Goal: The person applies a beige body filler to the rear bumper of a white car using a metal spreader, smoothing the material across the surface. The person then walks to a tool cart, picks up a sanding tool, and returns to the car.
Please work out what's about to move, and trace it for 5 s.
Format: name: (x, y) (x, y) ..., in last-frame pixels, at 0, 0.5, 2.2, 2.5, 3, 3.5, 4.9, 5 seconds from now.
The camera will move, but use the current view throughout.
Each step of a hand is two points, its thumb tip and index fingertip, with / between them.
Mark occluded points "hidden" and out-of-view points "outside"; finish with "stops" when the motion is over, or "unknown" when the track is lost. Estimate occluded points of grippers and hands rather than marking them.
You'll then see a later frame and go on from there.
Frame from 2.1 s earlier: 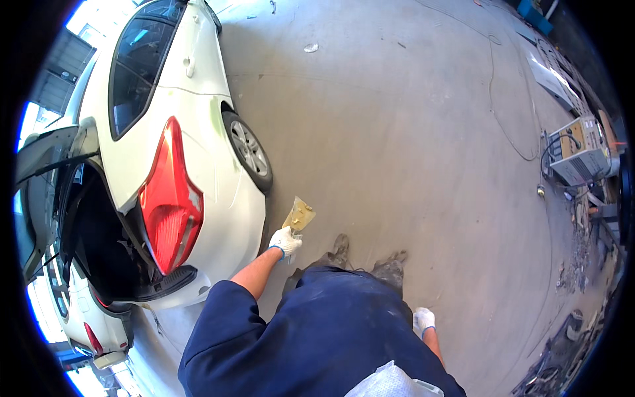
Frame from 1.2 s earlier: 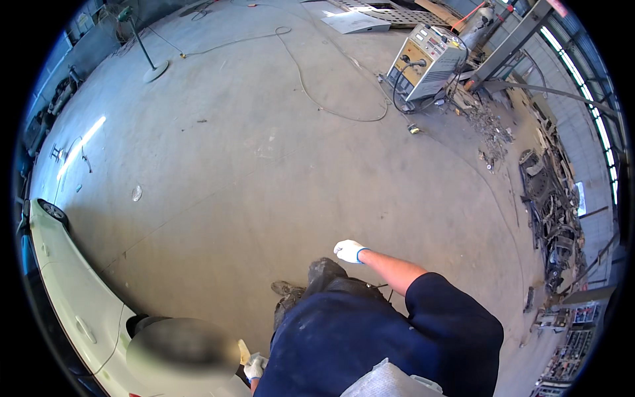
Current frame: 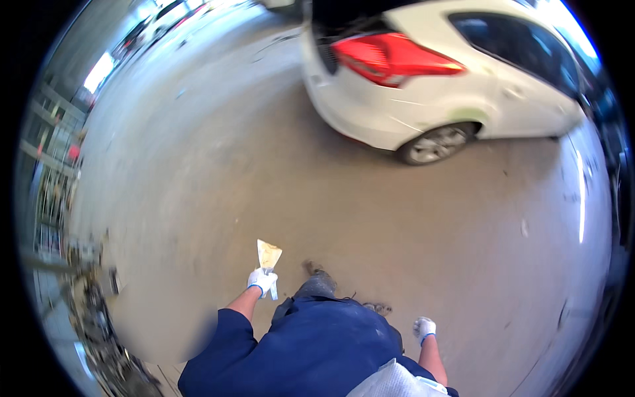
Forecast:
metal putty spreaders with beige filler: (268, 257) (258, 257) (189, 75) (190, 70) (183, 54) (179, 63) (168, 45) (168, 43)
left hand: (275, 278)/(271, 277) (270, 268)/(268, 272) (190, 75)/(188, 79) (189, 70)/(187, 74) (185, 53)/(184, 56) (180, 61)/(180, 63) (169, 44)/(170, 45) (169, 43)/(169, 44)
right hand: (417, 317)/(418, 313) (392, 231)/(390, 231) (237, 43)/(237, 45) (236, 46)/(237, 47) (234, 44)/(236, 44) (209, 30)/(209, 32) (196, 28)/(197, 29) (196, 29)/(197, 30)

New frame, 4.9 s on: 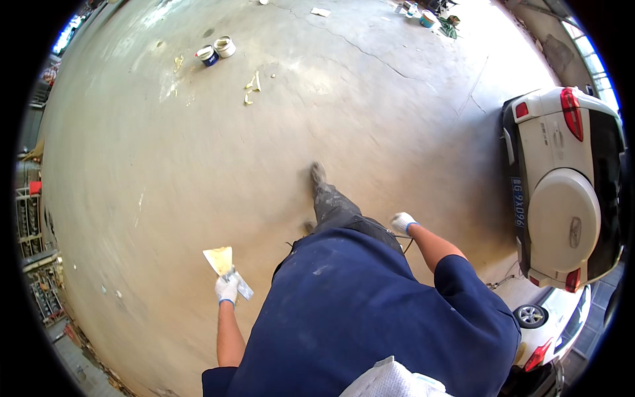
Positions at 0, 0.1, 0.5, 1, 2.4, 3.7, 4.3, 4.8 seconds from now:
metal putty spreaders with beige filler: (220, 262) (199, 230) (176, 197) (141, 108) (150, 9) outside outside outside
left hand: (236, 274)/(236, 272) (213, 245)/(212, 243) (188, 206)/(188, 207) (145, 112)/(145, 115) (156, 9)/(156, 11) outside outside outside
right hand: (392, 222)/(391, 223) (387, 217)/(387, 218) (317, 90)/(316, 94) (250, 42)/(251, 44) (214, 13)/(216, 16) outside outside outside

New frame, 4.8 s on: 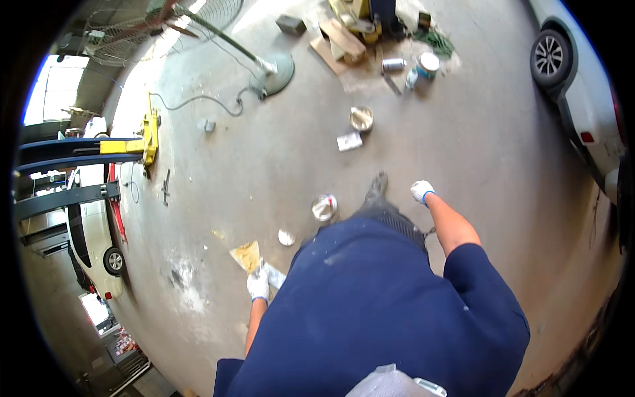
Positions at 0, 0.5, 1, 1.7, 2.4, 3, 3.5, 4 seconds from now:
metal putty spreaders with beige filler: (248, 258) (265, 222) (260, 160) (318, 42) (440, 54) (556, 117) (592, 172) (591, 201)
left hand: (264, 268)/(261, 263) (281, 230)/(278, 233) (268, 170)/(264, 175) (315, 53)/(309, 55) (437, 65)/(428, 62) (553, 123)/(549, 117) (591, 172)/(589, 165) (595, 194)/(592, 189)
right hand: (412, 186)/(411, 189) (443, 176)/(444, 178) (408, 123)/(407, 122) (395, 203)/(389, 208) (479, 208)/(478, 206) (489, 233)/(487, 232) (530, 252)/(527, 252) (572, 275)/(570, 274)

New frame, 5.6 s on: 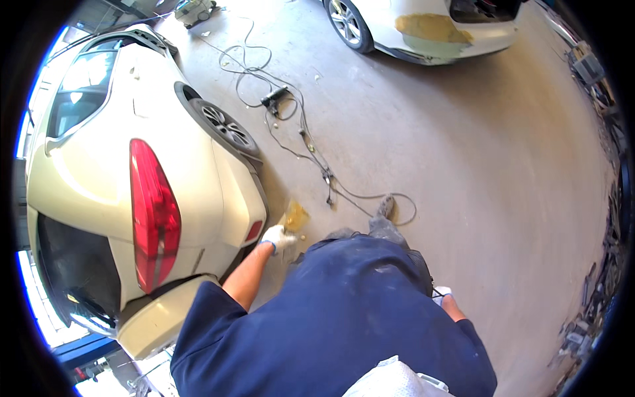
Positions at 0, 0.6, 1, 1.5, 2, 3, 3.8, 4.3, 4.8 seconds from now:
metal putty spreaders with beige filler: (294, 218) (279, 140) (240, 53) (229, 43) (205, 10) (176, 12) (172, 9) (168, 9) (163, 12)
left hand: (294, 240)/(288, 234) (280, 151)/(273, 160) (251, 56)/(248, 61) (238, 38)/(235, 46) (207, 8)/(205, 15) (180, 8)/(179, 12) (172, 7)/(171, 10) (170, 7)/(170, 9) (164, 10)/(164, 12)
right hand: (429, 291)/(428, 293) (384, 72)/(381, 72) (385, 68)/(389, 73) outside outside outside outside outside outside

